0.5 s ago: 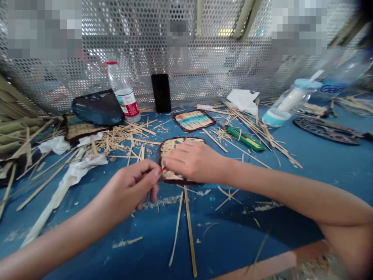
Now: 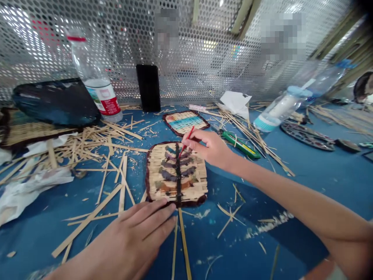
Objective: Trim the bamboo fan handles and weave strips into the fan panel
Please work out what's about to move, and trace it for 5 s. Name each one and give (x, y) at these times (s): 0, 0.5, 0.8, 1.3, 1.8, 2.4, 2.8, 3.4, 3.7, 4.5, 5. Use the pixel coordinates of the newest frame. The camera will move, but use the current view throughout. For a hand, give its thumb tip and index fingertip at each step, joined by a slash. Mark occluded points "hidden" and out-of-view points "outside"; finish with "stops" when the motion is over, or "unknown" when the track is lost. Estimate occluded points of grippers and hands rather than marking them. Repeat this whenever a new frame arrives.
woven bamboo fan with painted tree pattern: (177, 174) (177, 174) (177, 174) (177, 174) (177, 174) (177, 174) (193, 171) (166, 128) (161, 132) (164, 122) (164, 104)
thin red paintbrush: (186, 142) (186, 147) (187, 151) (186, 153) (213, 119) (229, 148) (231, 141) stops
left hand: (152, 238)/(180, 221) (148, 238)/(179, 221) (148, 236)/(180, 221) (147, 237)/(180, 222) (146, 233)/(172, 223) (153, 195)/(151, 172) (186, 179)/(182, 178) (166, 151)/(163, 138) (164, 159)/(154, 153) (167, 154)/(163, 153) (164, 147)/(156, 138)
right hand: (183, 144)/(183, 150) (183, 149)/(182, 153) (184, 152)/(183, 158) (182, 154)/(184, 161) (217, 123)/(214, 126) (236, 145)/(237, 150) (231, 149)/(233, 156) (225, 166)/(224, 176) (216, 174)/(215, 184) (224, 166)/(223, 174) (216, 172)/(211, 178)

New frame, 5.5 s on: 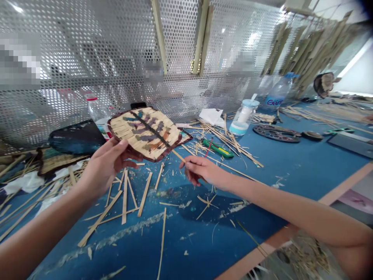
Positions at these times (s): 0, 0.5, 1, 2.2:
woven bamboo fan with painted tree pattern: (148, 134) (152, 79) (120, 89) (132, 95)
left hand: (129, 141)/(134, 139) (128, 184)/(131, 187) (121, 197)/(129, 202) (124, 198)/(130, 204)
right hand: (185, 163)/(181, 167) (159, 128)/(157, 129) (119, 127)/(121, 127) (137, 121)/(147, 116)

